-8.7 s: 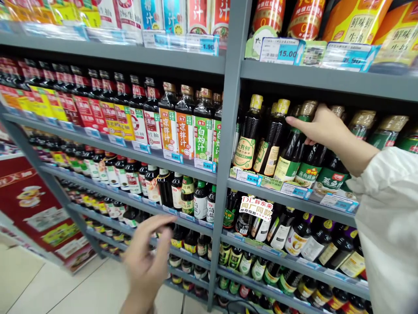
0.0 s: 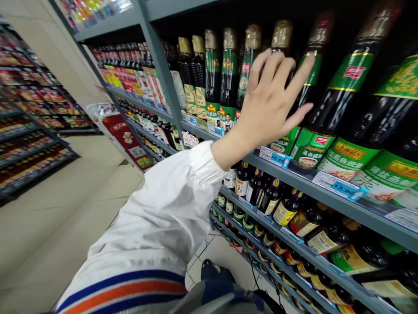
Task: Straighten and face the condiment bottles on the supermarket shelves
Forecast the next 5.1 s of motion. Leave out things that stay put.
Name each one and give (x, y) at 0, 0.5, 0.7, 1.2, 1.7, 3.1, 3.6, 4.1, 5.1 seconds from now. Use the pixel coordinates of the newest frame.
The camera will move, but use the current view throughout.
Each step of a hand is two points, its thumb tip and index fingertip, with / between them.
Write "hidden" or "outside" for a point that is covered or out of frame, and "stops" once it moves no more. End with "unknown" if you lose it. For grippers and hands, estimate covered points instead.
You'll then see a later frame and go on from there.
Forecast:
left hand: (305, 112)/(318, 71) (199, 198)/(202, 195) (193, 195)/(196, 193) (177, 185)/(181, 183) (179, 193)/(184, 192) (169, 203)/(173, 201) (170, 203)/(175, 201) (177, 197)/(182, 195) (224, 148)/(221, 143)

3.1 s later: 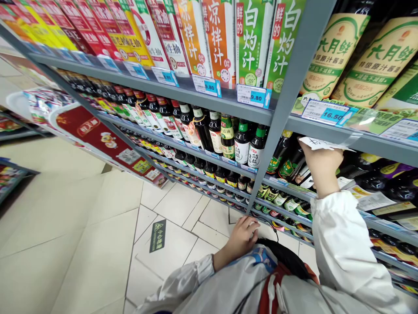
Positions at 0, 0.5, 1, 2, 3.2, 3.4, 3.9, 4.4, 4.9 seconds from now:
gold-capped dark bottle with white and green label: (310, 171) (309, 173) (309, 175) (316, 171) (319, 172) (313, 170) stops
left hand: (255, 230)/(260, 227) (256, 229)/(261, 226) (264, 221)/(269, 217) (339, 151)/(325, 142) (339, 158)/(329, 145) (368, 178)/(366, 159) (370, 160)/(356, 155) (374, 162)/(350, 157) (363, 159)/(343, 163)

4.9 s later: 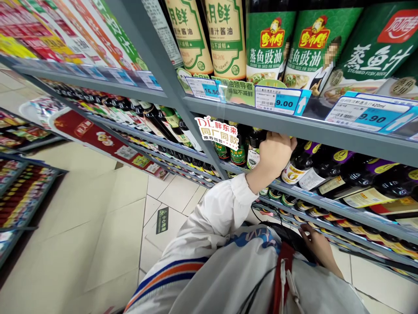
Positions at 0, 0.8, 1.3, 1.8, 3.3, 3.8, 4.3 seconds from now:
left hand: (292, 136)/(281, 142) (310, 148)/(300, 136) (322, 156)/(318, 139) (346, 155)/(334, 148) (343, 161)/(329, 149) (313, 149)/(305, 139) (322, 152)/(303, 143)
right hand: (301, 229)/(300, 229) (305, 231)/(304, 229) (320, 239)/(317, 237) (339, 255)/(332, 255) (343, 257)/(336, 255) (345, 215)/(344, 204) (327, 160)/(341, 160)

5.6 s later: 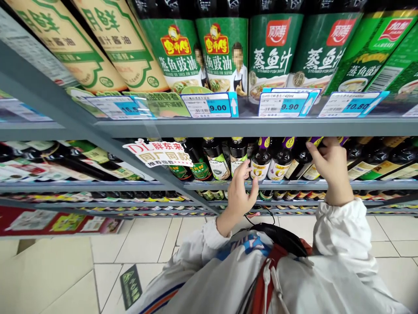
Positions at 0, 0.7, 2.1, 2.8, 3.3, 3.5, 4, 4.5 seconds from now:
purple-necked bottle with yellow label: (321, 160) (323, 160) (323, 160) (324, 159) (322, 159) (324, 159) (338, 155) (338, 155)
left hand: (255, 180)/(248, 161) (241, 192)/(237, 176) (244, 193)/(247, 182) (244, 197)/(249, 189) (260, 198)/(266, 189) (274, 195)/(280, 185) (322, 157)/(311, 143) (374, 161)/(367, 148)
right hand: (307, 143)/(315, 142) (303, 140)/(317, 141) (330, 146)/(335, 141) (327, 149)/(340, 147) (325, 147)/(338, 149) (326, 147)/(336, 149) (412, 161)/(410, 153) (405, 154)/(405, 142)

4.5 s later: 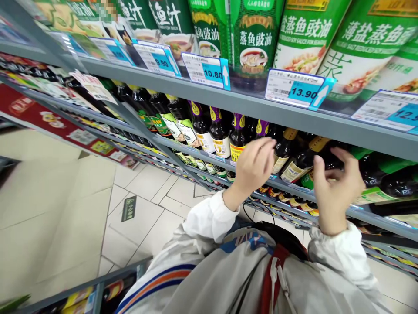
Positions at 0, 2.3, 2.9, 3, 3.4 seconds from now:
left hand: (270, 151)/(273, 138) (286, 142)/(285, 136) (287, 142)/(283, 134) (286, 141)/(283, 133) (288, 145)/(283, 129)
right hand: (316, 159)/(333, 150) (300, 146)/(318, 149) (302, 145)/(314, 147) (301, 146)/(313, 149) (345, 161)/(355, 152)

